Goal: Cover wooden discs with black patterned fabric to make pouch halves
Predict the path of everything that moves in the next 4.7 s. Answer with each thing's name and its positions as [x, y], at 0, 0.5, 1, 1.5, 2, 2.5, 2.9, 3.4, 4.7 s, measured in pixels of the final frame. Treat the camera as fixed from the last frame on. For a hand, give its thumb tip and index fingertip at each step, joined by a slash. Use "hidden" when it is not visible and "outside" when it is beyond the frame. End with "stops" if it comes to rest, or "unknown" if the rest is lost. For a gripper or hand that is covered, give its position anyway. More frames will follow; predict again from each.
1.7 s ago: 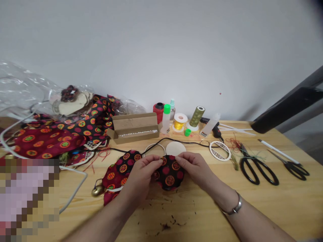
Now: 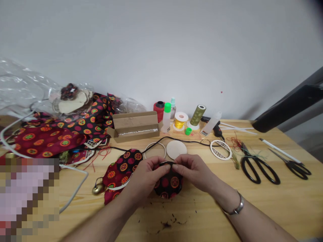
disc covered in black patterned fabric: [168, 180] [168, 180] [169, 174] [173, 176] [170, 171] [170, 168] [170, 170] [168, 167] [173, 168]
left hand: [174, 166]/[172, 167] [173, 165]/[170, 167] [171, 162]/[168, 164] [172, 164]/[170, 166] [169, 161]/[166, 162] [168, 158]/[165, 159] [171, 160]/[171, 160] [168, 157]/[170, 155] [172, 162]/[171, 161]
right hand: [171, 167]/[174, 171] [171, 167]/[174, 172] [172, 162]/[176, 167] [174, 158]/[176, 165] [176, 154]/[178, 164] [180, 150]/[179, 163] [174, 157]/[177, 164] [176, 154]/[179, 165] [171, 165]/[175, 165]

